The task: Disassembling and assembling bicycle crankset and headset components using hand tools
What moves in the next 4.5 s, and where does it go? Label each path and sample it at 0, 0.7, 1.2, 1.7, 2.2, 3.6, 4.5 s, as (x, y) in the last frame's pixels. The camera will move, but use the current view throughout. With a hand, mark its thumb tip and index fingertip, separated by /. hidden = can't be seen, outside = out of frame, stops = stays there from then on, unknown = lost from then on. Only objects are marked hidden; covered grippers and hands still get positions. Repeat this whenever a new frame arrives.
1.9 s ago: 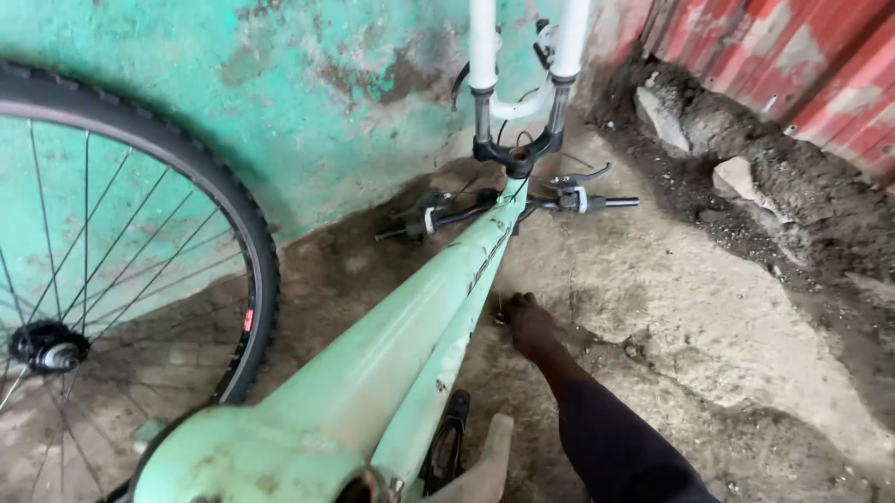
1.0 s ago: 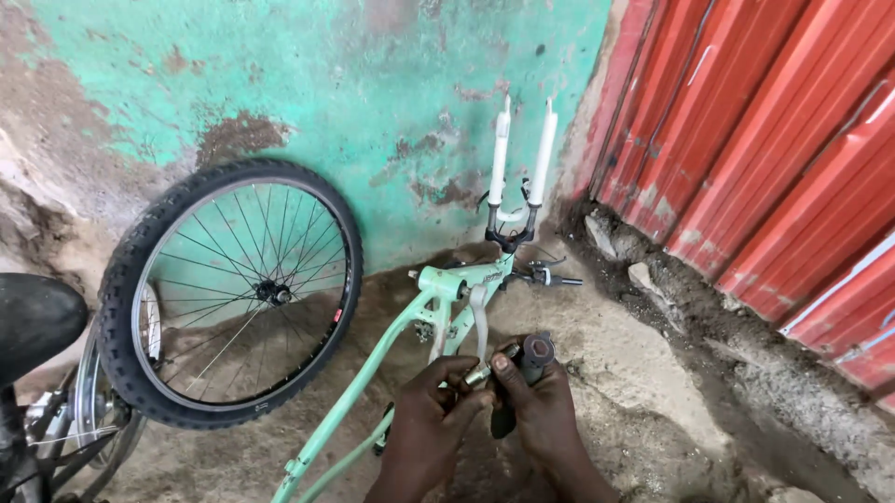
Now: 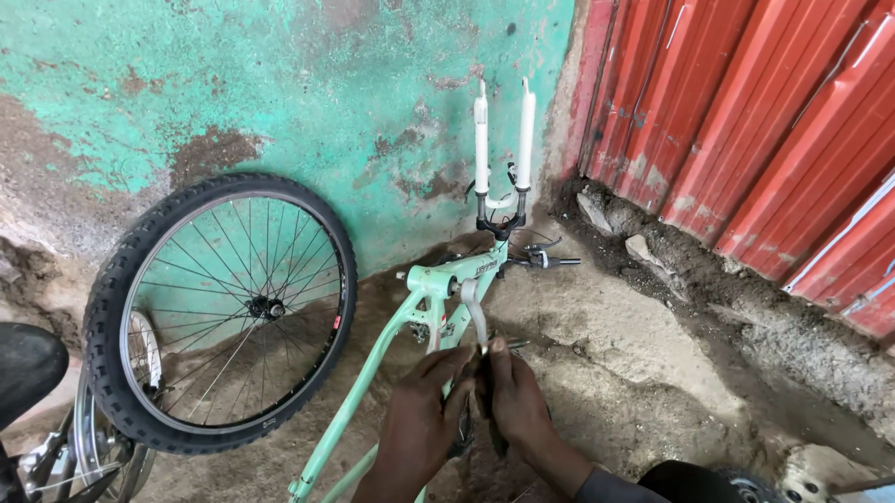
silver crank arm: (475, 313) (475, 313) (475, 313) (473, 322) (472, 322) (460, 331) (470, 326)
black-handled crank puller wrench: (489, 388) (489, 353) (491, 349) (486, 341) (486, 337) (485, 335) (516, 303)
left hand: (466, 388)/(470, 350) (418, 334)/(446, 365) (415, 344)/(432, 340) (469, 361)/(468, 400) (476, 366)/(460, 399) (463, 403)/(433, 315) (493, 293)/(497, 329)
right hand: (500, 341)/(476, 382) (513, 307)/(487, 322) (510, 298)/(488, 311) (504, 296)/(481, 307) (500, 296)/(470, 310) (505, 290)/(476, 301) (492, 307)/(493, 304)

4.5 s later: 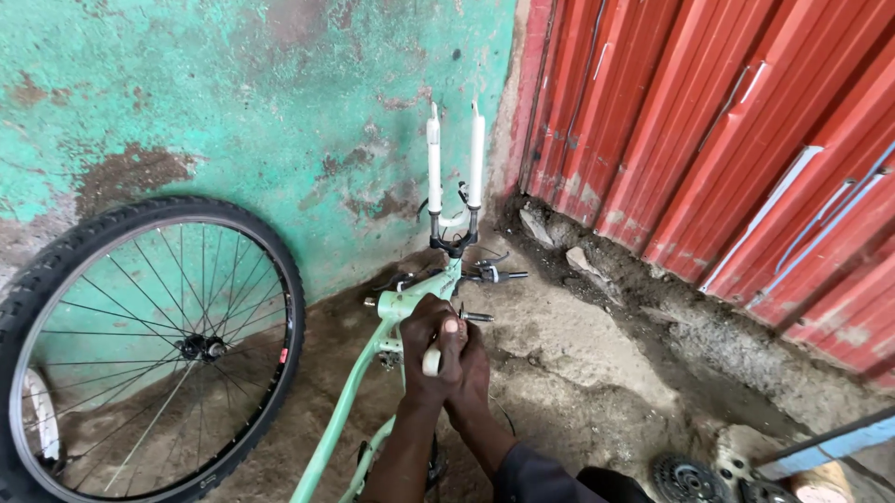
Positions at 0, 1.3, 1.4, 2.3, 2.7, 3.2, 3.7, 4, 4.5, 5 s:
silver crank arm: (435, 352) (431, 309) (443, 297) (432, 382) (427, 371) (417, 350) (425, 328) (415, 341) (414, 330) (413, 349)
black-handled crank puller wrench: (468, 321) (466, 316) (476, 324) (547, 380) (530, 364) (506, 341) (476, 313) (469, 324) stops
small silver socket: hidden hidden hidden (550, 474) (534, 473) (508, 434) (467, 373) (430, 318) stops
left hand: (452, 316)/(457, 351) (446, 274)/(440, 279) (458, 269)/(453, 282) (454, 279)/(451, 277) (451, 278)/(445, 277) (432, 251)/(422, 267) (416, 372)/(431, 386) (424, 366)/(408, 353) (423, 344)/(419, 328) (442, 385)/(421, 346)
right hand: (446, 329)/(446, 324) (459, 368)/(462, 369) (461, 373)/(466, 367) (530, 373)/(531, 379) (543, 482)/(537, 468) (488, 492)/(499, 493) (451, 312)/(448, 312) (448, 314)/(444, 321) (443, 313)/(440, 322) (441, 316)/(443, 327)

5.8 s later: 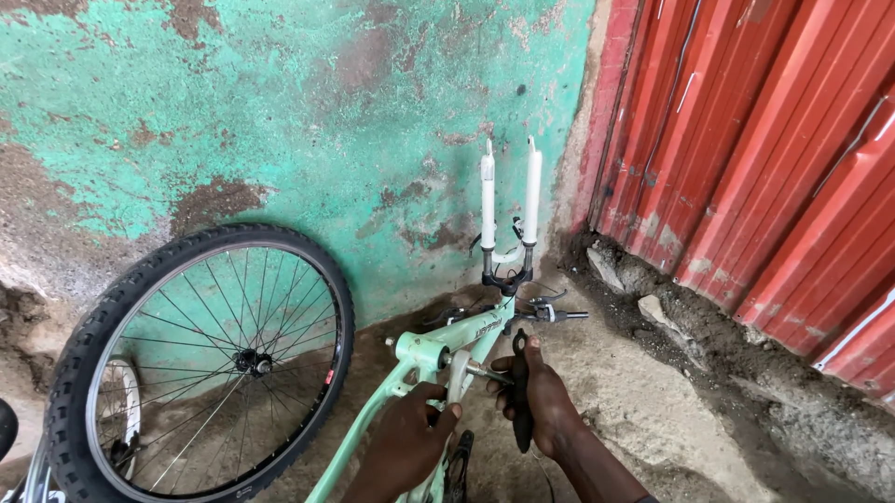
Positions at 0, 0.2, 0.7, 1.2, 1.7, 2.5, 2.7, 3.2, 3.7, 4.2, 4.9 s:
silver crank arm: (456, 384) (455, 386) (460, 383) (461, 379) (461, 381) (460, 375) (457, 377) (461, 374) (458, 373) (458, 379) (446, 422)
black-handled crank puller wrench: (520, 391) (516, 396) (507, 404) (507, 421) (480, 426) (476, 413) stops
left hand: (455, 407)/(442, 400) (458, 410)/(439, 382) (479, 436)/(483, 379) (466, 421)/(483, 379) (464, 419)/(483, 377) (461, 430)/(469, 365) (466, 425)/(472, 367) (464, 420)/(475, 365) (458, 422)/(472, 363) (464, 427)/(473, 364) (458, 391)/(446, 371)
right hand: (540, 336)/(492, 366) (507, 366)/(490, 368) (516, 359)/(485, 374) (547, 379)/(491, 375) (499, 400)/(468, 397) (492, 383)/(471, 377) (490, 381)/(469, 383) (495, 384)/(471, 377) (490, 380)/(470, 375) (489, 378)/(467, 377) (482, 378)/(457, 404)

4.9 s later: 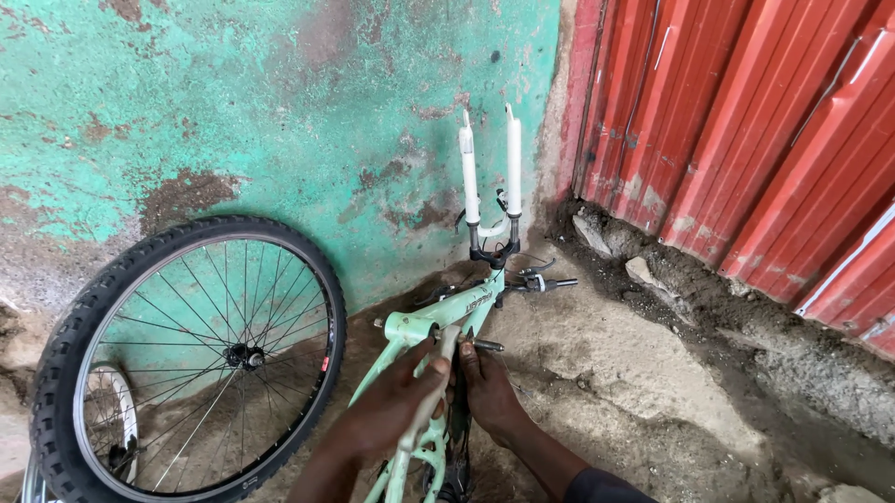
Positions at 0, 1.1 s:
silver crank arm: (431, 391) (453, 309)
left hand: (438, 359)/(429, 342) (484, 218)/(469, 226)
right hand: (467, 346)/(444, 374) (452, 362)/(444, 382)

